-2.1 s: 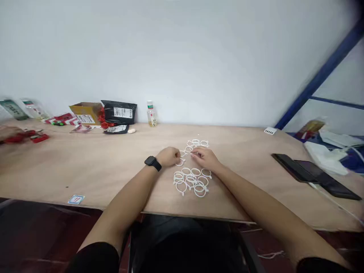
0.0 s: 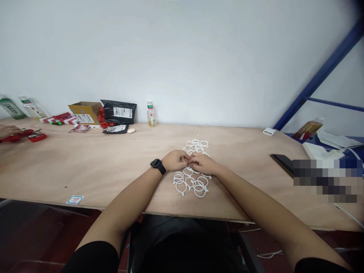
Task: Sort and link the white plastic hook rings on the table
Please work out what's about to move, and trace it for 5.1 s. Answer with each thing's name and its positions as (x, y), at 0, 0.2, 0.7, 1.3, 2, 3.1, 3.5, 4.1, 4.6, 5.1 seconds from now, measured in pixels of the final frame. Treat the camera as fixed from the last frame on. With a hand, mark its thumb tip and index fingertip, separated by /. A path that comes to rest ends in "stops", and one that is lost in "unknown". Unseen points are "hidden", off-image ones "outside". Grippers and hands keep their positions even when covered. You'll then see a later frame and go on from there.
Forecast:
white plastic hook ring: (196, 171) (196, 171) (196, 171) (196, 171) (196, 161) (191, 160) (190, 159) (197, 152) hidden hidden
white plastic hook ring: (188, 171) (188, 171) (188, 171) (188, 171) (188, 171) (188, 171) (188, 171) (189, 169) (191, 157) (192, 158)
left hand: (186, 162)/(190, 161) (183, 166)/(191, 160) (187, 159)/(191, 159) (192, 159)/(195, 158) (192, 162)/(192, 162) (188, 157)/(191, 155) (186, 156)/(189, 157) (188, 166)/(190, 166) (188, 155)/(189, 153) (189, 156)/(189, 155)
right hand: (193, 165)/(187, 166) (194, 164)/(188, 163) (193, 159)/(191, 162) (198, 157)/(191, 159) (196, 154)/(191, 153) (192, 157)/(190, 158) (190, 159)/(187, 159) (201, 148)/(199, 146) (193, 155)/(191, 156) (196, 155)/(189, 154)

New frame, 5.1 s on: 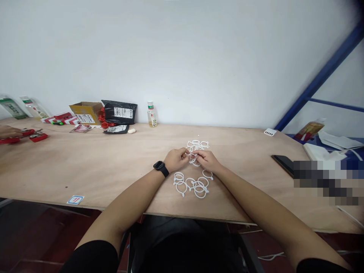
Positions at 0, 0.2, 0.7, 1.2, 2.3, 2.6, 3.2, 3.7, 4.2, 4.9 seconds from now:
white plastic hook ring: (208, 174) (208, 174) (208, 174) (203, 169) (192, 159) (194, 159) (195, 160) (194, 158) hidden hidden
white plastic hook ring: (179, 179) (179, 179) (179, 179) (179, 179) (179, 179) (179, 179) (179, 179) (179, 179) (179, 179) (188, 155)
left hand: (189, 156)/(189, 155) (189, 159)/(190, 157) (185, 155)/(185, 154) (189, 159)/(190, 155) (193, 161)/(190, 160) (193, 162)/(190, 161) (194, 163)/(192, 162) (194, 162)/(191, 162) (185, 153)/(185, 152) (184, 148)/(188, 153)
right hand: (196, 156)/(189, 154) (198, 156)/(190, 156) (201, 155)/(196, 153) (201, 168)/(201, 168) (194, 160)/(193, 161) (195, 161)/(194, 163) (196, 162)/(196, 165) (196, 161)/(194, 164) (189, 167)/(183, 167) (190, 156)/(191, 159)

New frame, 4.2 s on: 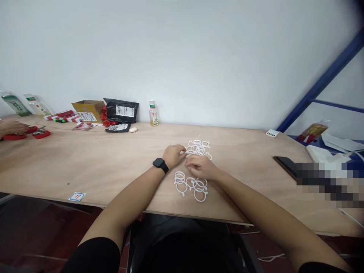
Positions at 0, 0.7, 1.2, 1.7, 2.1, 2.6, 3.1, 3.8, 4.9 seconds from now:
white plastic hook ring: (180, 177) (189, 155) (191, 154) (188, 152) (184, 149) hidden hidden hidden hidden
white plastic hook ring: (180, 177) (180, 177) (180, 177) (180, 177) (180, 177) (184, 168) (189, 155) stops
left hand: (186, 153)/(185, 152) (185, 148)/(188, 153) (187, 153)/(191, 150) (183, 152)/(189, 147) (183, 149)/(186, 143) (184, 149)/(187, 145) (185, 150)/(190, 150) (187, 154)/(193, 152) (186, 155)/(193, 153)
right hand: (190, 167)/(184, 166) (191, 156)/(192, 158) (193, 154)/(192, 155) (190, 157)/(190, 157) (190, 160)/(186, 160) (184, 172)/(183, 169) (190, 154)/(191, 158) (192, 151)/(193, 155) (193, 151)/(194, 155)

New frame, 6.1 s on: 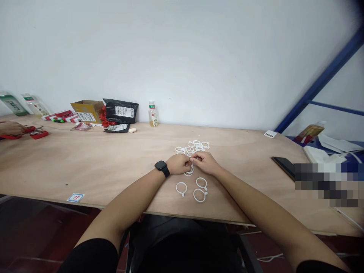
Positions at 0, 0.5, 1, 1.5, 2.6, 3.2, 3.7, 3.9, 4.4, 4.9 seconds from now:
white plastic hook ring: (189, 168) (191, 162) (194, 161) (197, 154) hidden hidden hidden hidden hidden hidden
white plastic hook ring: (188, 172) (188, 172) (188, 172) (187, 170) (190, 160) hidden hidden hidden hidden hidden
white plastic hook ring: (181, 187) (181, 187) (181, 187) (181, 187) (181, 187) (181, 188) (186, 167) (189, 162) (192, 159) (194, 158)
white plastic hook ring: (201, 183) (201, 183) (201, 183) (201, 183) (201, 183) (201, 183) (199, 176) stops
white plastic hook ring: (199, 195) (199, 195) (199, 195) (199, 195) (199, 195) (199, 195) (195, 178) stops
left hand: (189, 166)/(189, 167) (192, 159)/(191, 159) (194, 159)/(195, 159) (187, 166)/(185, 166) (185, 157)/(191, 157) (184, 185)/(182, 174) (185, 165)/(186, 166) (185, 158)/(187, 158) (190, 157)/(191, 157) (195, 156)/(193, 157)
right hand: (191, 159)/(190, 160) (194, 158)/(190, 159) (198, 157)/(195, 160) (199, 150)/(196, 148) (193, 163)/(192, 162) (200, 187)/(201, 175) (195, 177)/(194, 172) (196, 175)/(192, 167) (193, 159)/(192, 161) (198, 158)/(194, 159)

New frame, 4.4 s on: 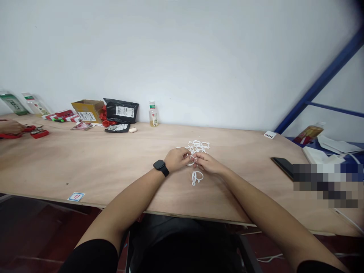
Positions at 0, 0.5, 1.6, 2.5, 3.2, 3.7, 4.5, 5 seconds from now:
white plastic hook ring: (198, 176) (198, 176) (198, 176) (198, 176) (198, 176) (196, 169) (195, 159) hidden
white plastic hook ring: (194, 178) (194, 178) (193, 156) (194, 158) (193, 152) hidden hidden hidden
left hand: (190, 157)/(191, 157) (195, 157)/(193, 157) (190, 153)/(190, 155) (194, 154)/(191, 159) (190, 154)/(191, 148) (198, 173)/(195, 172) (194, 158)/(193, 162) (191, 156)/(190, 156)
right hand: (193, 159)/(192, 162) (198, 158)/(194, 159) (201, 151)/(195, 151) (198, 157)/(195, 159) (199, 155)/(191, 149) (200, 152)/(194, 150) (199, 159)/(194, 161) (200, 147)/(197, 140)

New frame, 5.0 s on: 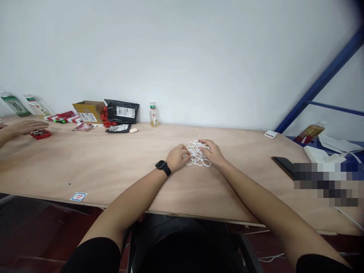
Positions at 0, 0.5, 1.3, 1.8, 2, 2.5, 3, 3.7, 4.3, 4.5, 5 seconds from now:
pile of white hook rings: (196, 154) (195, 156) (196, 173) stops
white plastic hook ring: hidden hidden hidden hidden (191, 156) (195, 157) (195, 157) (196, 157) (194, 154) (203, 147) (205, 148)
left hand: (191, 155)/(190, 156) (195, 162)/(189, 145) (194, 157)/(194, 158) (182, 157)/(182, 157) (187, 153)/(188, 154) (195, 156)/(195, 157) (193, 156)/(194, 157) (195, 156)/(195, 158) (192, 153)/(194, 151) (193, 156)/(193, 151) (194, 162)/(194, 162)
right hand: (200, 147)/(197, 140) (190, 146)/(189, 144) (193, 166)/(187, 160) (196, 158)/(192, 156) (196, 156)/(193, 155) (196, 154)/(196, 155) (196, 155)/(195, 155) (196, 155)/(196, 156) (195, 155)/(195, 157) (204, 151)/(203, 151) (207, 156)/(201, 155)

